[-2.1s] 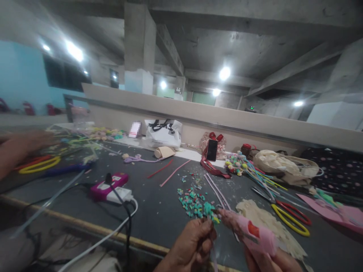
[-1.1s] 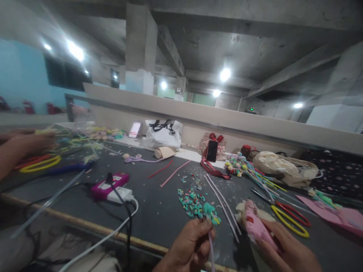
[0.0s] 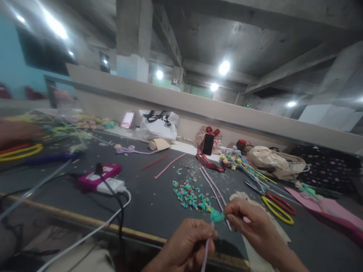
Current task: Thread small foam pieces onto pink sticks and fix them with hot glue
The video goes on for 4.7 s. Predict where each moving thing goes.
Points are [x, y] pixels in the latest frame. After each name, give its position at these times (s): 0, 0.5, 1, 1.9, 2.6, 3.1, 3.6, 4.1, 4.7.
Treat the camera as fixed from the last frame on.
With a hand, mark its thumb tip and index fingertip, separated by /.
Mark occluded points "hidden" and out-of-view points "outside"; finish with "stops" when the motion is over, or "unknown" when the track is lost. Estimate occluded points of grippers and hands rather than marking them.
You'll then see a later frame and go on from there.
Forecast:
pink stick with teal foam flower head: [208, 243] [207, 251] [207, 251] [200, 240] [196, 236] [196, 232] [187, 214] [196, 210] [193, 221]
left hand: [214, 230]/[216, 241] [216, 238]/[215, 254] [214, 237]/[218, 247] [208, 223]/[210, 231] [202, 226]/[205, 236] [203, 218]/[204, 228] [186, 193]/[190, 199] [195, 209]/[193, 197] [197, 216]/[194, 198]
right hand: [230, 217]/[229, 224] [220, 221]/[220, 228] [220, 221]/[221, 227] [234, 207]/[222, 202] [212, 229]/[201, 211] [218, 227]/[206, 193] [192, 214]/[190, 223] [195, 213]/[193, 220] [194, 227]/[195, 233]

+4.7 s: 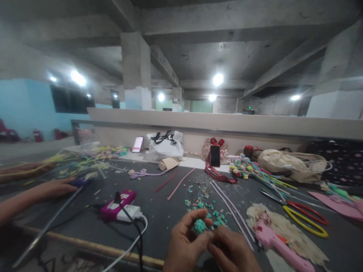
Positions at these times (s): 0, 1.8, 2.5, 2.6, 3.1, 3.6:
pink hot glue gun: [272, 240] [272, 240] [287, 224] [289, 223] [294, 217] [325, 217]
pink stick with teal foam flower head: [209, 241] [193, 241] [240, 244] [251, 239] [269, 243] [269, 236]
left hand: [211, 234]/[206, 215] [200, 219]/[196, 233] [243, 222]/[245, 234] [253, 216]/[257, 225] [273, 215]/[270, 221] [269, 209]/[266, 215]
right hand: [212, 248]/[214, 254] outside [286, 227]/[285, 231] [291, 228]/[288, 231] [296, 219]/[293, 225] [333, 221]/[313, 223]

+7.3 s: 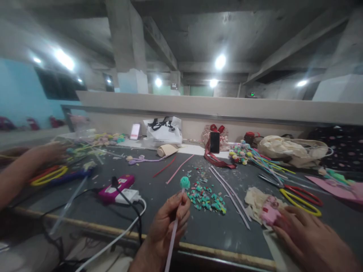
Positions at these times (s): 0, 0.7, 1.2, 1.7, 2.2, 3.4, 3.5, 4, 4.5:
pink stick with teal foam flower head: [176, 224] [175, 225] [177, 223] [178, 224] [181, 225] [188, 228] [187, 227] [187, 228] [196, 226]
small teal foam piece: hidden hidden hidden hidden hidden hidden hidden [216, 187] [205, 193]
left hand: [182, 196]/[185, 202] [181, 199]/[185, 202] [180, 195]/[184, 198] [183, 195]/[186, 199] [186, 198]/[188, 202] [193, 202]/[195, 209] [193, 203]/[195, 209] [193, 201]/[196, 209] [198, 198]/[199, 213]
right hand: [275, 231]/[273, 217] [231, 205]/[228, 210] [229, 184]/[226, 186] [211, 199]/[204, 200] [214, 193]/[210, 194] [219, 197]/[214, 199] [218, 196]/[215, 198] [220, 191]/[216, 189] [209, 197]/[207, 196]

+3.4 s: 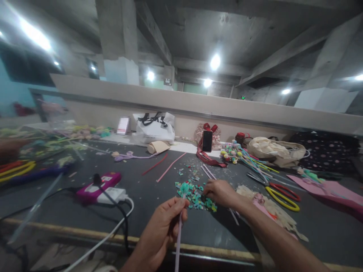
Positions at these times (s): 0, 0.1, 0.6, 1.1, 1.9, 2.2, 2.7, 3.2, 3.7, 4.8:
pink stick with teal foam flower head: [180, 228] [179, 228] [179, 229] [188, 226] [188, 223] [189, 224] [190, 225] [186, 227] [188, 227] [189, 234]
small teal foam piece: hidden hidden [209, 186] [198, 192] [189, 196] [189, 197] [193, 199] [196, 195] [194, 201] hidden
left hand: [186, 202]/[188, 208] [186, 202]/[188, 208] [186, 201]/[188, 209] [191, 198]/[191, 213] [188, 196]/[190, 206] [188, 196]/[190, 210] [194, 201]/[192, 208] [190, 198]/[189, 215] [193, 200]/[193, 220] [197, 214]/[199, 223]
right hand: [211, 196]/[205, 197] [210, 195]/[206, 197] [213, 190]/[209, 188] [202, 196]/[199, 195] [190, 198]/[190, 197] [191, 198]/[191, 201] [197, 204]/[198, 206] [198, 199]/[197, 198] [197, 205]/[196, 207] [202, 207]/[201, 208]

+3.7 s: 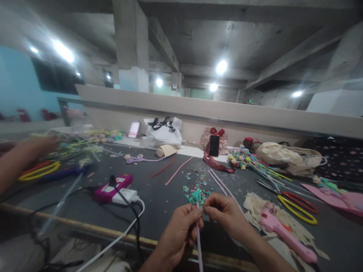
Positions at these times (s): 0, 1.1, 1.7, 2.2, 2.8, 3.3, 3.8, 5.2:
pink stick with teal foam flower head: [198, 231] [198, 239] [199, 239] [199, 239] [201, 237] [202, 239] [198, 226] [201, 231]
left hand: [202, 205]/[202, 225] [207, 219]/[208, 229] [208, 220]/[208, 231] [208, 221]/[208, 231] [207, 217]/[208, 229] [211, 221]/[209, 234] [200, 208]/[197, 218] [198, 217]/[200, 204]
right hand: [206, 209]/[205, 212] [212, 212]/[210, 213] [211, 215]/[210, 214] [212, 210]/[208, 210] [212, 215]/[205, 201] [213, 214]/[206, 202] [202, 233]/[198, 237] [210, 243]/[206, 252]

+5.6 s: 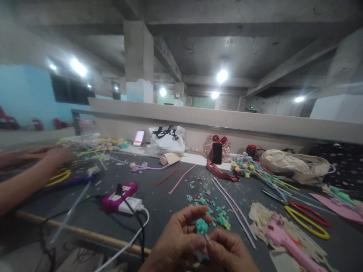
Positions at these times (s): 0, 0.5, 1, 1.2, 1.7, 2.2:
pink stick with teal foam flower head: [208, 241] [209, 243] [217, 235] [213, 239] [214, 240] [219, 237]
left hand: [206, 246]/[207, 213] [206, 239]/[211, 225] [207, 243]/[206, 212] [213, 242]/[208, 217] [211, 240]/[210, 219] [219, 237]/[219, 230]
right hand: [211, 245]/[207, 256] [211, 245]/[207, 258] [216, 240]/[214, 249] [216, 244]/[213, 250] [217, 245]/[214, 249] [223, 235]/[219, 239]

